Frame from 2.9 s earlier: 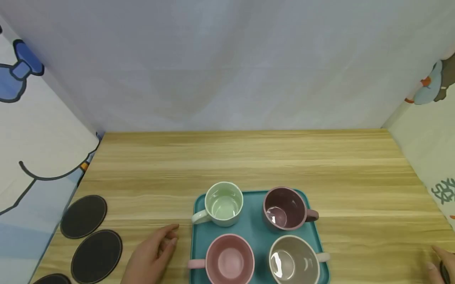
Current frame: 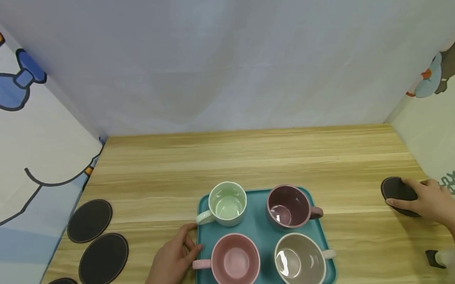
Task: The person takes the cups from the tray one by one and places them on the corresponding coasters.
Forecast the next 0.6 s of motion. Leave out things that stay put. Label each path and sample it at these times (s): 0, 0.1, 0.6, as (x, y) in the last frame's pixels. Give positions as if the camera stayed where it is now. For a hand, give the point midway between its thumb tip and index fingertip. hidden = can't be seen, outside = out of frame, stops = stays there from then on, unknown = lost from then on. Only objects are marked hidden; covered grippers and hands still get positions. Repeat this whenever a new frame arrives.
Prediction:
round black coaster: (402, 196) (397, 190) (379, 172)
right hand: (383, 184) (379, 180) (362, 164)

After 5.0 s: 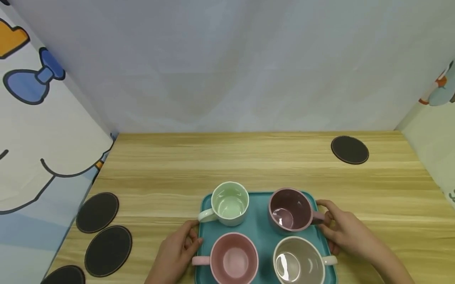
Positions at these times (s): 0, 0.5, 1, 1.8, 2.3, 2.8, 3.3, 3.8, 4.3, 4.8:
round black coaster: (108, 251) (108, 251) (108, 251) (109, 249) (114, 247) (116, 247) (130, 244) (149, 228) (160, 214) (174, 199)
left hand: (202, 226) (196, 226) (148, 230) (126, 238) (128, 239) (134, 239) (138, 236) (155, 220) (167, 209) (181, 196)

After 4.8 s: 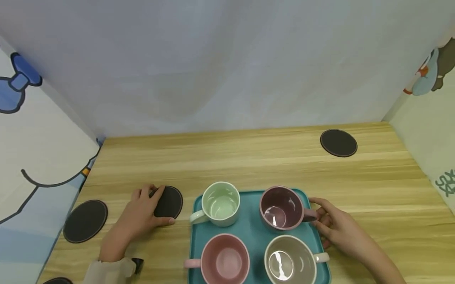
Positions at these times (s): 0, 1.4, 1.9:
round black coaster: (164, 203) (212, 164) (224, 156)
left hand: (172, 198) (213, 162) (224, 156)

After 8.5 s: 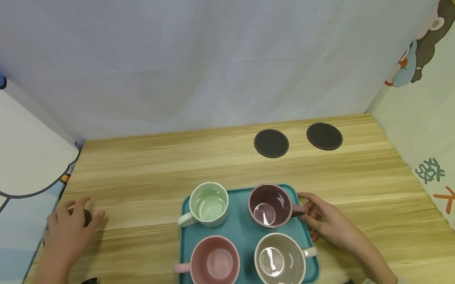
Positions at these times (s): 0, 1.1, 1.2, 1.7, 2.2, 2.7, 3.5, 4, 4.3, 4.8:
round black coaster: (69, 229) (75, 223) (77, 222) (92, 211) (108, 201) (130, 189) (164, 173) (182, 166) (189, 161) (204, 154)
left hand: (102, 198) (88, 214) (89, 213) (103, 203) (119, 194) (141, 187) (172, 172) (188, 164) (195, 161) (208, 153)

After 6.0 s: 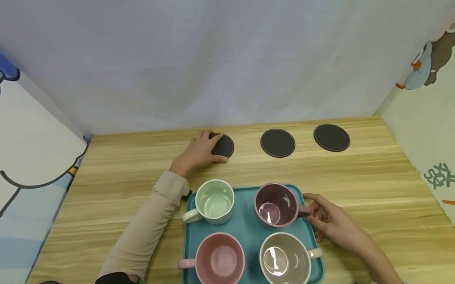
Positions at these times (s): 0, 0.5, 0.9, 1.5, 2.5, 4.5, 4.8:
left hand: (223, 146) (208, 154) (195, 164) (180, 178) (130, 214) unknown

